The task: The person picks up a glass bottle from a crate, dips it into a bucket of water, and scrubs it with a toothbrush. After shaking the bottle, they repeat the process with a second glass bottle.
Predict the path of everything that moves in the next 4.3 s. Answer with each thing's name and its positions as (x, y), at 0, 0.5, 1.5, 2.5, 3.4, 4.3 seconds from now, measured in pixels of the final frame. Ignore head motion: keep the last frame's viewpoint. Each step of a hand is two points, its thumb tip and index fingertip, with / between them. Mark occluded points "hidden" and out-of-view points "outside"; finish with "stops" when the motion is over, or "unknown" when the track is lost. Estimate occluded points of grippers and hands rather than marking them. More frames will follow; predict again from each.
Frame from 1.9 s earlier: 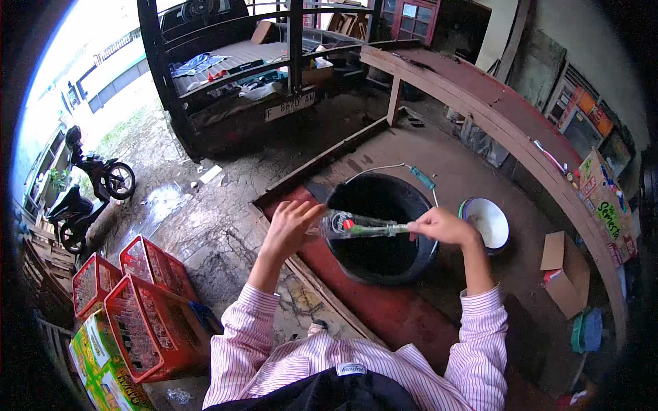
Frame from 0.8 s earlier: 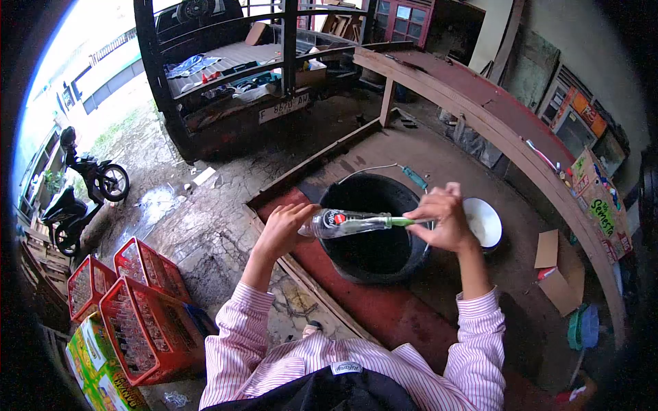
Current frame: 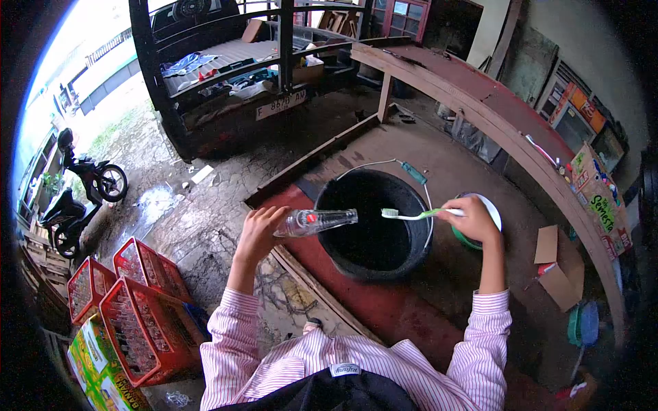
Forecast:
clear glass bottle with red logo: (311, 220) (305, 219) (337, 214) (347, 215) (346, 212) (333, 216)
green and white toothbrush: (424, 214) (381, 221) (406, 209) (388, 219) (398, 207) (403, 213)
left hand: (287, 237)/(287, 206) (283, 239)/(280, 209) (307, 225)/(312, 198) (308, 225)/(317, 193) (310, 227)/(317, 194) (303, 227)/(309, 198)
right hand: (436, 214)/(441, 212) (394, 226)/(395, 221) (437, 208)/(429, 207) (406, 217)/(412, 225) (414, 205)/(419, 202) (431, 214)/(434, 210)

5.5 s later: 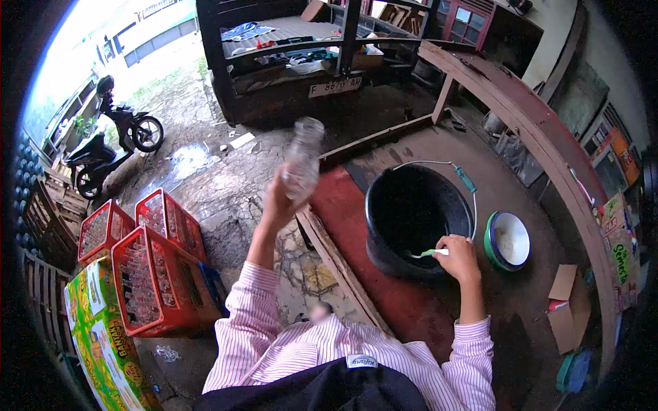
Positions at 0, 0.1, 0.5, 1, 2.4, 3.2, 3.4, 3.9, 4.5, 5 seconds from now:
clear glass bottle with red logo: (302, 162) (251, 162) (242, 184) (220, 185) (171, 168) (131, 296) (148, 305) (156, 308) (167, 314) (168, 316)
green and white toothbrush: (430, 253) (434, 254) (456, 249) (478, 224) (367, 190) (233, 173) (219, 175) (221, 185) (220, 190) (225, 193)
left hand: (303, 174)/(296, 161) (280, 175)/(268, 159) (258, 201)/(249, 191) (237, 194)/(240, 188) (162, 162)/(167, 157) (141, 296)/(132, 292) (156, 307)/(149, 300) (163, 310)/(158, 301) (170, 317)/(168, 306) (169, 320)/(169, 311)
right hand: (435, 252)/(440, 247) (439, 253)/(445, 249) (466, 249)/(474, 245) (486, 236)/(493, 239) (366, 209)/(382, 213) (242, 179)/(245, 178) (227, 179)/(230, 177) (229, 187)/(233, 187) (229, 193)/(232, 193) (234, 198)/(237, 197)

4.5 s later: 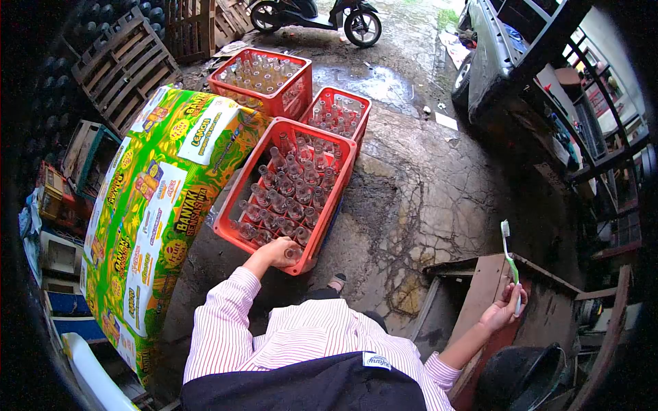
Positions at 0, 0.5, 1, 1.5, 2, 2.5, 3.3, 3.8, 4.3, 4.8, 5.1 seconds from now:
green and white toothbrush: (512, 266) (511, 272) (517, 296) (541, 324) outside outside (546, 404) (566, 396) (532, 410) (533, 404) (522, 404)
clear glass bottle with red logo: hidden hidden (274, 244) (289, 241) (537, 337) (568, 356) (588, 332) (522, 231) (490, 180) (501, 182) (544, 261)
left hand: (293, 257)/(299, 244) (288, 259)/(294, 248) (275, 242)/(271, 231) (237, 227)/(234, 227) (549, 319)/(541, 314) (593, 330)/(591, 327) (587, 343)/(592, 324) (521, 208)/(531, 214) (484, 166)/(496, 166) (497, 164)/(509, 169) (552, 265)/(547, 261)
right hand: (520, 286)/(520, 286) (517, 292)/(519, 293) (522, 314)/(523, 316) (541, 344)/(541, 345) outside (521, 410)/outside (570, 348)/(582, 340) (572, 385)/(577, 379) outside/(544, 410) (541, 407)/(540, 405) outside/(525, 410)

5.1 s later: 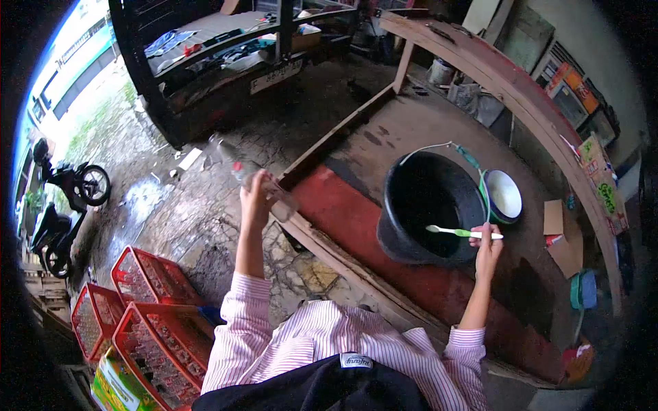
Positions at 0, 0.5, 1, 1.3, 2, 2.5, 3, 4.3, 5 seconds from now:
green and white toothbrush: (463, 232) (438, 222) hidden hidden hidden hidden hidden hidden hidden
clear glass bottle with red logo: (253, 179) (341, 161) (344, 187) (358, 197) (358, 195) (340, 189) (358, 195) (261, 138) (236, 151)
left hand: (260, 169)/(263, 169) (366, 179)/(346, 155) (355, 205)/(340, 183) (362, 214)/(352, 189) (362, 211)/(353, 187) (356, 202)/(342, 178) (367, 210)/(357, 188) (176, 318)/(167, 320) (175, 329)/(167, 331)
right hand: (488, 222)/(478, 227) (444, 222)/(451, 219) (397, 208)/(397, 207) (415, 193)/(420, 200) (373, 139)/(378, 155) (409, 205)/(409, 209) (376, 133)/(377, 154) (250, 101)/(253, 115) (228, 108)/(229, 119)

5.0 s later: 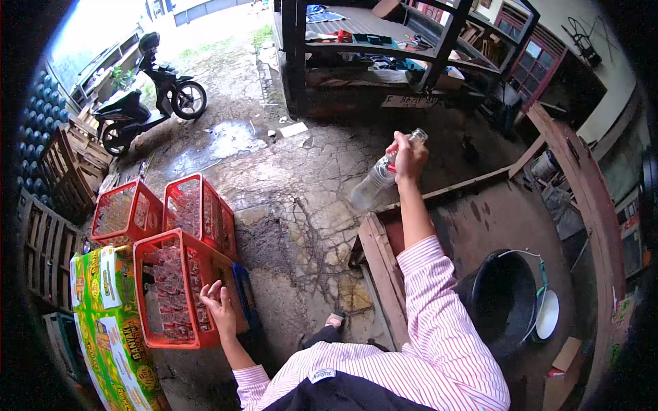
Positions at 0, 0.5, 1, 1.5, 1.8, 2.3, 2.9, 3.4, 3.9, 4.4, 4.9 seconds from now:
clear glass bottle with red logo: (385, 173) (387, 167) (370, 176) (371, 174) (388, 181) (371, 175) (338, 188) (303, 176) (275, 146) (280, 168) (313, 171)
left hand: (221, 286)/(209, 282) (224, 284)/(214, 279) (242, 277)/(233, 271) (288, 244)/(280, 226) (303, 245)/(290, 223) (285, 242)/(272, 223) (350, 234)/(327, 190) (300, 156)/(309, 160) (264, 133)/(271, 130) (276, 152)/(284, 153) (303, 177)/(311, 178)
right hand: (397, 130)/(393, 140) (384, 128)/(384, 141) (372, 134)/(372, 146) (394, 116)/(399, 133) (433, 108)/(438, 136) (359, 136)/(365, 147) (319, 158)/(325, 166) (424, 218)/(442, 196) (537, 332)/(547, 328) (488, 369)/(494, 368) (474, 368)/(479, 368)

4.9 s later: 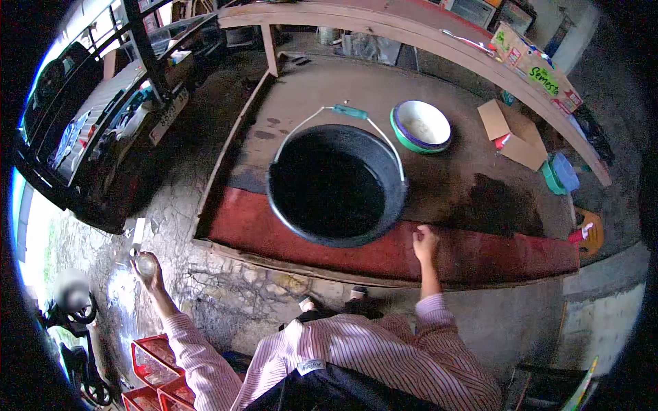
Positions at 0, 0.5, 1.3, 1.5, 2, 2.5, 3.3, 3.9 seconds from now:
green and white toothbrush: hidden hidden hidden hidden hidden (347, 160) (336, 187) (322, 190)
clear glass bottle with red logo: (144, 264) (172, 262) (198, 283) (208, 294) (192, 302) (278, 225) (300, 206) (303, 204)
left hand: (144, 275)/(149, 269) (157, 257)/(167, 244) (222, 304)/(215, 291) (222, 310)/(218, 297) (206, 318)/(197, 308) (275, 247)/(287, 234) (301, 218)/(300, 195) (302, 221)/(303, 199)
right hand: (414, 229)/(419, 225) (392, 197)/(393, 193) (350, 212)/(345, 211) (353, 213)/(348, 217) (352, 217)/(351, 214) (371, 166)/(365, 158) (367, 200)/(349, 180) (353, 203)/(335, 184)

